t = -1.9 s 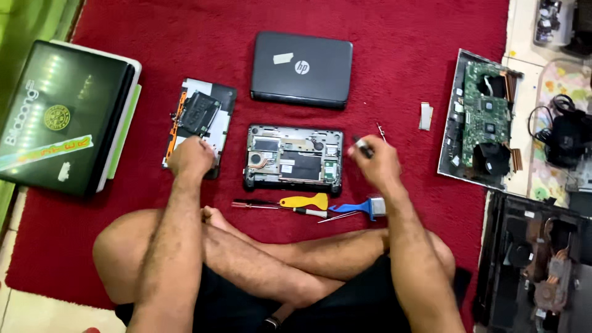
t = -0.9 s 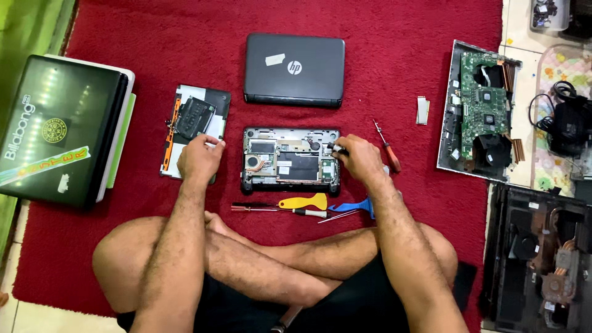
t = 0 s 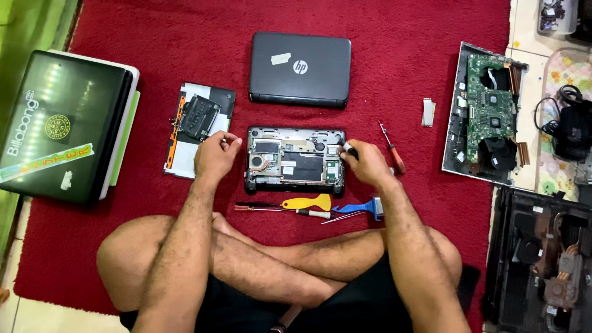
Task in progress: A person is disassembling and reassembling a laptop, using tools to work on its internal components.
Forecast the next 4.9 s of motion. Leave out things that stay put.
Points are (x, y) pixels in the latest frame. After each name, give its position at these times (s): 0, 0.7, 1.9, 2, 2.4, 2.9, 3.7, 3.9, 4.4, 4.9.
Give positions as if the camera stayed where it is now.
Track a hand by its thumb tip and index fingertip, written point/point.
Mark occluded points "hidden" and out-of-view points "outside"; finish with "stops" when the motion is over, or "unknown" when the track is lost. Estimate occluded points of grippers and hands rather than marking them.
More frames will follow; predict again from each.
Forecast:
black and silver precision screwdriver: (349, 148) (365, 143) (346, 151) (342, 145) (345, 152) (345, 149) (346, 146) (349, 146) (351, 150) (345, 156)
left hand: (239, 143)/(237, 142) (249, 144)/(247, 142) (254, 145)/(253, 142) (255, 147)/(253, 143) (265, 153)/(265, 150) (268, 156)/(268, 151) (274, 154)/(275, 150) (274, 155)/(276, 150) (294, 170)/(298, 160) (289, 167)/(293, 160)
right hand: (344, 157)/(344, 152) (356, 144)/(367, 138) (346, 153)/(352, 154) (347, 157)/(343, 152) (348, 157)/(346, 152) (355, 162)/(338, 139) (344, 151)/(347, 142) (352, 152)/(350, 145) (338, 157)/(342, 143) (334, 161)/(341, 149)

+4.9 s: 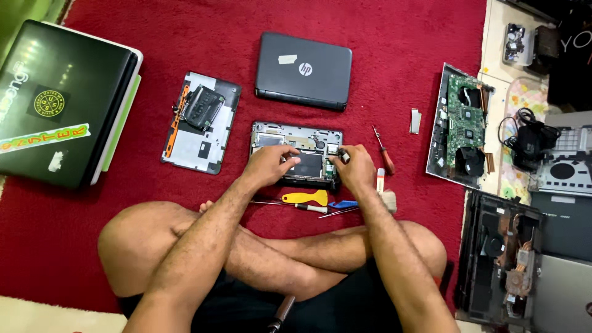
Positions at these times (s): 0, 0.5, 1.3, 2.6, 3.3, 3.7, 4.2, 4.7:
black and silver precision screwdriver: (343, 155) (345, 154) (337, 154) (323, 176) (367, 154) (373, 147) stops
small wireless card with white label: (332, 149) (332, 149) (331, 153) (308, 174) (280, 144) (286, 142) (284, 141) (189, 129)
left hand: (296, 161)/(299, 155) (294, 158)/(297, 153) (294, 162)/(298, 155) (307, 174)/(309, 170) (282, 146)/(282, 142) (284, 150)/(286, 135) (284, 146)/(286, 137) (189, 131)/(185, 130)
right hand: (333, 160)/(340, 149) (325, 157)/(344, 156) (325, 156)/(339, 160) (304, 183)/(312, 166) (366, 153)/(362, 151) (370, 142)/(366, 143) (362, 140)/(359, 142) (365, 140)/(361, 142)

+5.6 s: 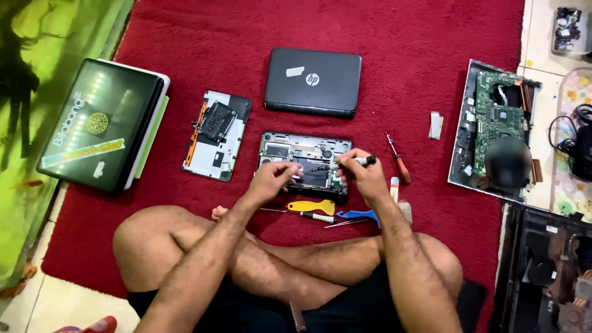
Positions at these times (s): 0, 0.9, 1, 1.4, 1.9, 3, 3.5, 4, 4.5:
black and silver precision screwdriver: (352, 163) (334, 150) (327, 148) (322, 145) (325, 148) (327, 147) (333, 145) (334, 148) (335, 141)
left hand: (296, 167)/(300, 165) (232, 143)/(231, 142) (218, 149)/(220, 145) (219, 156)/(223, 154) (221, 154)/(223, 150) (293, 163)/(292, 161) (291, 158)/(292, 157) stops
right hand: (342, 159)/(338, 160) (328, 155)/(328, 146) (324, 157)/(324, 147) (330, 154)/(326, 147) (326, 153)/(325, 148) (324, 152)/(329, 147) (324, 149)/(327, 147) (330, 156)/(329, 148) (325, 147)/(323, 140)

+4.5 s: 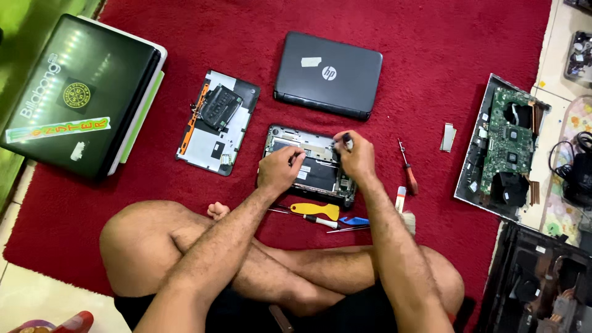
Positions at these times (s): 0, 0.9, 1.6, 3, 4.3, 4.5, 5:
black and silver precision screwdriver: (348, 142) (345, 144) (376, 156) (335, 188) (333, 190) (331, 191) (384, 169)
black coin cell battery: hidden hidden (327, 153) (296, 179) (304, 176) (302, 176) (190, 131)
left hand: (303, 154)/(303, 153) (304, 154)/(304, 153) (333, 157)/(337, 148) (294, 181)/(303, 168) (293, 177)/(303, 169) (293, 175)/(301, 168) (194, 127)/(190, 124)
right hand: (337, 147)/(335, 138) (339, 149)/(339, 144) (342, 153)/(345, 149) (310, 177)/(306, 175) (307, 180)/(308, 181) (306, 180)/(308, 181) (361, 153)/(359, 151)

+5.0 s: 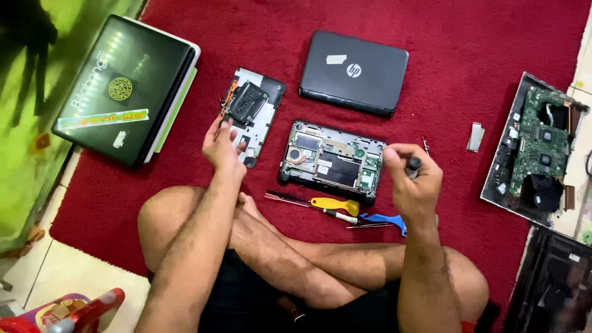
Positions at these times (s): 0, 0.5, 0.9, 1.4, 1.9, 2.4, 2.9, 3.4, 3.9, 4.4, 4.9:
black and silver precision screwdriver: (412, 166) (419, 158) (417, 144) (410, 142) (397, 143) (389, 140) (395, 140) (399, 139) (399, 138) (400, 137) (379, 135)
black coin cell battery: (222, 126) (228, 141) (232, 152) stops
left hand: (226, 123)/(221, 120) (213, 140)/(211, 138) (273, 134)/(272, 127) (315, 146)/(319, 142) (318, 146)/(321, 142) (322, 147)/(323, 144) (325, 147)/(327, 144) (324, 147)/(327, 144) (326, 147)/(329, 143) (328, 147)/(331, 143) (333, 149)/(334, 148)
right hand: (388, 150)/(387, 147) (407, 154)/(418, 144) (412, 141)/(427, 132) (409, 139)/(417, 132) (396, 143)/(409, 148) (390, 133)/(402, 139) (393, 134)/(398, 131) (401, 143)/(400, 135) (403, 144)/(400, 136) (400, 142)/(397, 134) (373, 136)/(373, 129)

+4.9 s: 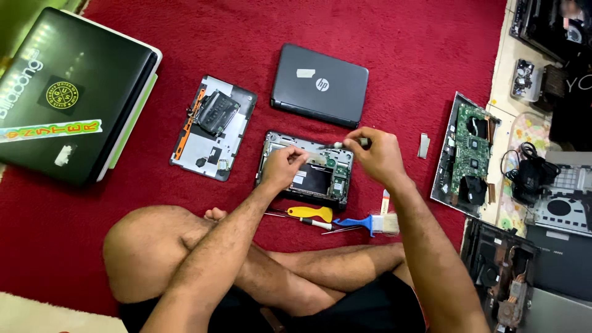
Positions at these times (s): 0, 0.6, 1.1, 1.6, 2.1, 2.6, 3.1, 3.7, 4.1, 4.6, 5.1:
black and silver precision screwdriver: (352, 143) (342, 146) (334, 148) (338, 145) (337, 144) (338, 142) (326, 138) (307, 137) stops
left hand: (306, 157)/(307, 156) (250, 127)/(250, 132) (221, 151)/(222, 148) (238, 135)/(232, 137) (287, 143)/(284, 143) (293, 150)/(293, 147) (293, 149)/(294, 145) (221, 148)/(228, 150) (226, 154)/(230, 151) (282, 146)/(280, 144) (283, 147)/(281, 143)
right hand: (346, 145)/(346, 138) (342, 147)/(344, 144) (340, 145)/(342, 146) (342, 145)/(342, 140) (344, 148)/(339, 139) (343, 147)/(341, 143) (325, 142)/(323, 134) (309, 141)/(309, 137) (307, 134)/(315, 136) stops

